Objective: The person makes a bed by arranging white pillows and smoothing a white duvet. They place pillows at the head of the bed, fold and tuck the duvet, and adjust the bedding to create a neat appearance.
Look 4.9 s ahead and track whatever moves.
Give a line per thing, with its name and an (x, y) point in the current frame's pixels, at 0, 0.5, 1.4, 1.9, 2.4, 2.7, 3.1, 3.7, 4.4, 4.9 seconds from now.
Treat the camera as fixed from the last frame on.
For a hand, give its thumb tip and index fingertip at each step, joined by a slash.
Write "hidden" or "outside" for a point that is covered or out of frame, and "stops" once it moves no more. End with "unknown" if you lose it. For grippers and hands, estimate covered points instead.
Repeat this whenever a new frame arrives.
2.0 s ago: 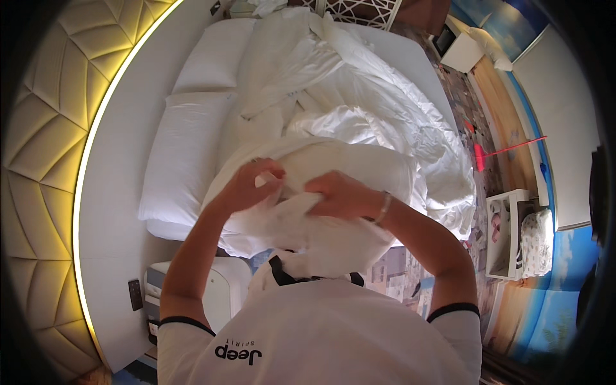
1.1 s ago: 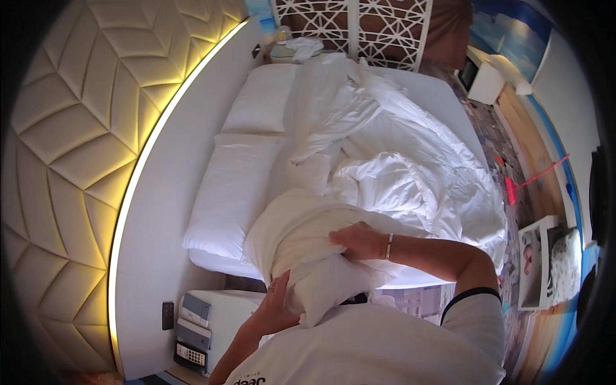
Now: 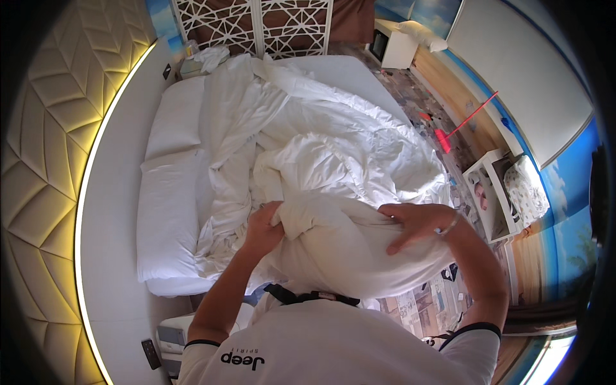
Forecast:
cream pillow: (351, 245) (325, 201) (350, 170) (335, 185) (319, 175) (312, 182) (322, 179) (324, 176) (313, 173) (320, 177)
white pillowcase: (337, 241) (317, 206) (349, 184) (335, 185) (322, 183) (311, 189) (325, 199) (337, 199) (320, 189) (335, 202)
left hand: (289, 220)/(287, 205) (290, 181)/(294, 170) (348, 207)/(335, 192) (295, 187)/(296, 178) (317, 197)/(309, 179) (289, 199)/(289, 178) (310, 209)/(306, 200) (334, 225)/(334, 218) (351, 217)/(331, 217) (327, 215)/(312, 218)
right hand: (389, 252)/(381, 224) (341, 199)/(340, 188) (350, 185)/(353, 171) (371, 193)/(362, 173) (342, 187)/(349, 171) (340, 210)/(345, 189) (360, 220)/(362, 216) (370, 220)/(354, 204) (346, 197)/(329, 186) (338, 154)/(334, 150)

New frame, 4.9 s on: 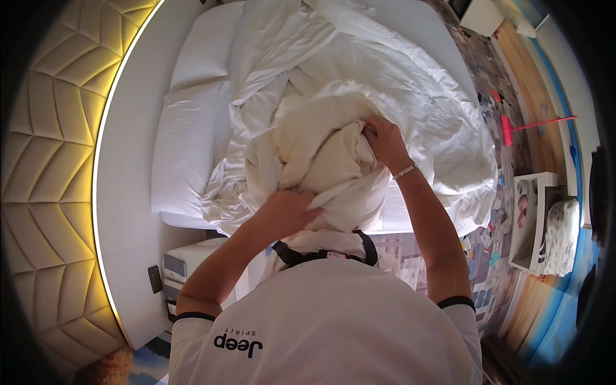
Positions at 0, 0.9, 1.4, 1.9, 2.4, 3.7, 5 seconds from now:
cream pillow: (332, 159) (339, 157) (338, 157) (340, 138) (298, 153) (223, 193) (268, 158)
white pillowcase: (342, 197) (335, 213) (355, 205) (341, 204) (336, 205) (275, 231) (311, 215)
left hand: (322, 216)/(305, 211) (311, 207)/(296, 198) (316, 219)/(302, 214) (324, 197)/(335, 178) (297, 229)/(298, 217) (250, 221)/(250, 220) (283, 207)/(277, 206)
right hand: (368, 130)/(365, 123) (341, 191)/(330, 180) (379, 134)/(383, 113) (359, 167)/(365, 165) (358, 165)/(353, 150) (255, 211)/(261, 205) (304, 170)/(303, 160)

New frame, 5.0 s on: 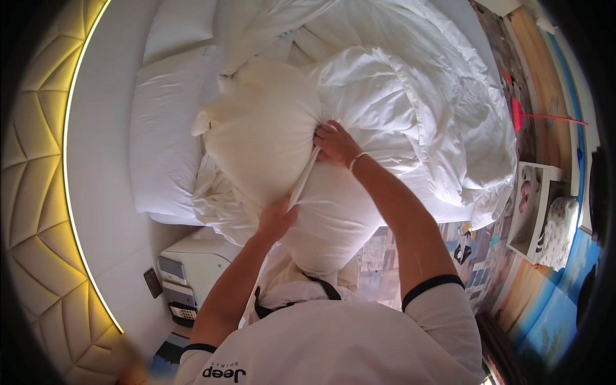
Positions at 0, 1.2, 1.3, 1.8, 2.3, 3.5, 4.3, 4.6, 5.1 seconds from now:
cream pillow: (274, 144) (277, 116) (286, 129) (274, 144) (238, 113) (226, 160) (251, 127) (274, 153) (260, 168)
white pillowcase: (332, 217) (310, 232) (316, 230) (296, 245) (244, 208) (243, 265) (273, 251) (312, 284) (293, 271)
left hand: (298, 208)/(289, 207) (230, 175)/(239, 165) (244, 182)/(249, 172) (274, 201)/(269, 199) (206, 173)/(209, 161) (220, 244)/(219, 225) (223, 188)/(222, 167) (244, 240)/(254, 215) (260, 247)/(260, 228)
right hand: (320, 158)/(318, 146) (332, 160)/(341, 137) (337, 164)/(347, 152) (314, 175)/(320, 160) (243, 171)/(258, 144) (232, 243)/(242, 227) (268, 199)/(281, 180) (291, 256)/(316, 225) (280, 215)/(285, 180)

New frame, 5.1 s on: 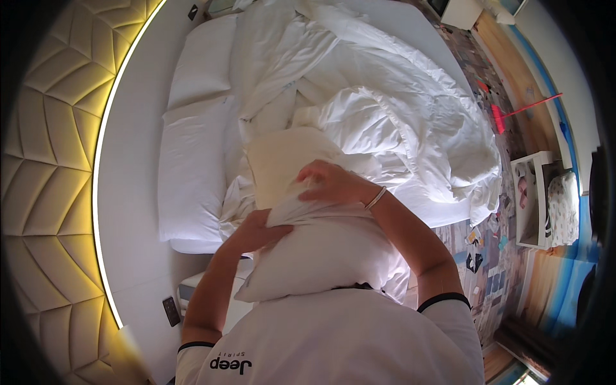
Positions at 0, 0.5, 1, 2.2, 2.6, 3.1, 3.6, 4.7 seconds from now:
cream pillow: (289, 168) (278, 169) (276, 167) (502, 289) (526, 286) (553, 242) (567, 193) (545, 83)
white pillowcase: (318, 250) (299, 245) (301, 245) (466, 330) (489, 320) (528, 275) (555, 221) (546, 103)
left hand: (290, 229)/(288, 219) (271, 211)/(261, 195) (267, 229)/(267, 224) (458, 336)/(467, 325) (502, 310)/(506, 303) (538, 259)/(537, 255) (555, 204)/(553, 199) (542, 105)/(532, 87)
right hand: (305, 199)/(306, 179) (284, 198)/(293, 192) (314, 192)/(320, 192) (481, 309)/(476, 299) (488, 319)/(486, 315) (528, 283)/(524, 282) (558, 216)/(555, 218) (544, 94)/(541, 91)

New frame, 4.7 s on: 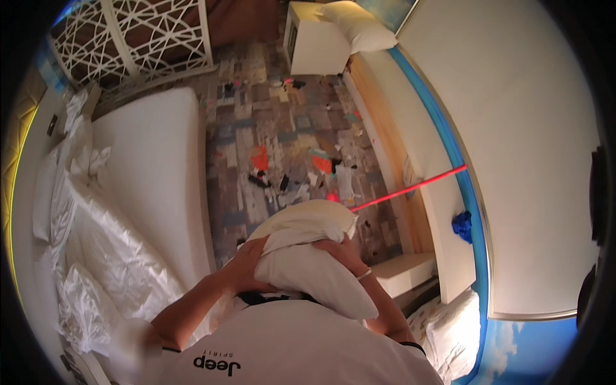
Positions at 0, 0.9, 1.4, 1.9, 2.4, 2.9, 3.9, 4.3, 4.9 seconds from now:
cream pillow: (303, 226) (397, 70) (406, 71) (403, 69) (401, 76) (396, 77) (435, 85) stops
white pillowcase: (313, 268) (416, 107) (420, 124) (419, 111) (418, 107) (424, 156) (395, 157) (392, 141) (429, 75)
left hand: (276, 286)/(269, 235) (409, 96)/(408, 92) (415, 116)/(419, 112) (405, 93)/(410, 85) (392, 87)/(392, 88) (412, 64)/(408, 67) (399, 106)/(435, 133) (391, 136)/(393, 143) (439, 42)/(445, 52)
right hand: (315, 243)/(313, 231) (445, 138)/(453, 144) (457, 159)/(451, 162) (486, 138)/(479, 136) (483, 142)/(475, 139) (490, 279)/(493, 272) (414, 177)/(428, 196) (408, 162)/(427, 179) (415, 114)/(410, 117)

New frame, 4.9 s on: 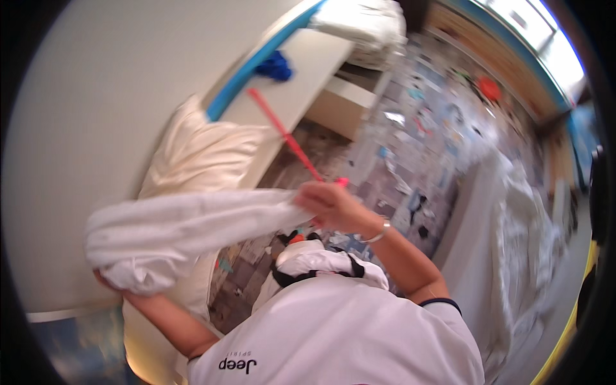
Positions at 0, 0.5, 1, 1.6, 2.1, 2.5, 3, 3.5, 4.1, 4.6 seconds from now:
white pillowcase: (183, 231) (413, 280) (480, 294) (487, 319) (518, 372) (470, 348) (443, 330) (481, 367) (460, 336) (456, 331)
left hand: (96, 256)/(100, 235) (388, 282)/(396, 275) (473, 276)/(485, 266) (496, 310)/(492, 310) (539, 344)/(536, 348) (494, 302)/(486, 301) (456, 275)/(456, 273) (510, 339)/(506, 344) (484, 274)/(480, 273) (484, 278)/(480, 278)
right hand: (303, 199)/(303, 205) (435, 265)/(434, 260) (468, 304)/(469, 296) (491, 332)/(491, 325) (500, 380)/(503, 384) (425, 377)/(427, 375) (389, 334)/(386, 337) outside (410, 345)/(402, 342) (415, 354)/(414, 352)

